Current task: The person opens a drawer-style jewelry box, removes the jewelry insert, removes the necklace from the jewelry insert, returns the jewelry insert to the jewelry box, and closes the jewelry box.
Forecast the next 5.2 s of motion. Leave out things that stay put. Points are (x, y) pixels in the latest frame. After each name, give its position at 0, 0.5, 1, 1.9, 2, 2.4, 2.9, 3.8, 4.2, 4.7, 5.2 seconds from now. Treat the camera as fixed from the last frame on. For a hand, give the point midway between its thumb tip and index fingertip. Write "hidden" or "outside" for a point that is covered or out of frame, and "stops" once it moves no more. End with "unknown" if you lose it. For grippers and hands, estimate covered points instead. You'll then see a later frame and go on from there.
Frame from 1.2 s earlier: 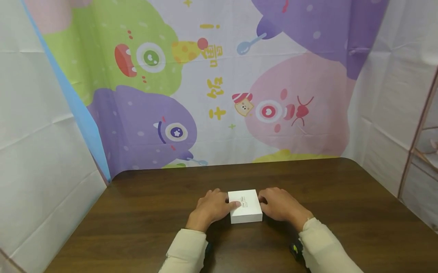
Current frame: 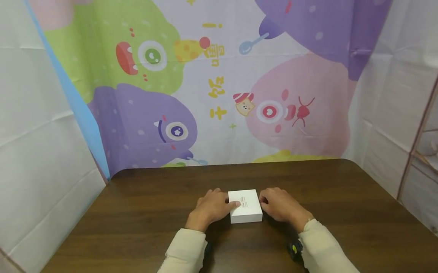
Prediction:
right hand: (257, 201) (257, 200) (258, 200) (260, 200) (260, 200) (261, 200) (262, 200) (264, 200) stops

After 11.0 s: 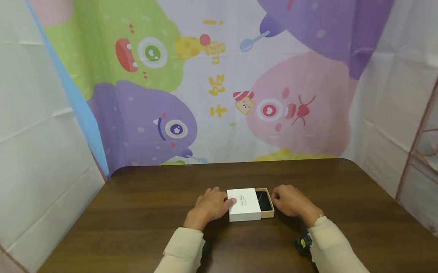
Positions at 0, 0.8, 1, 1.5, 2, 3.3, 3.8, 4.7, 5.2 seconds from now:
right hand: (269, 198) (273, 197) (273, 197) (274, 197) (274, 197) (278, 197) stops

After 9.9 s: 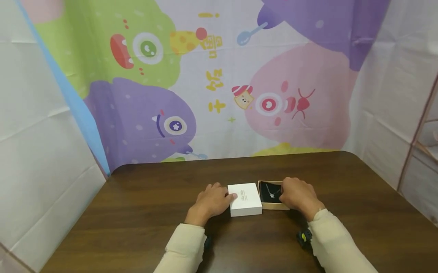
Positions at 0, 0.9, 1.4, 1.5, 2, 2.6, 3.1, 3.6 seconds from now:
black jewelry insert with necklace: (272, 193) (273, 193) (274, 192) (274, 191) (274, 188) (273, 185) stops
right hand: (281, 194) (281, 194) (283, 192) (283, 192) (282, 188) (277, 181) (276, 179) (275, 177)

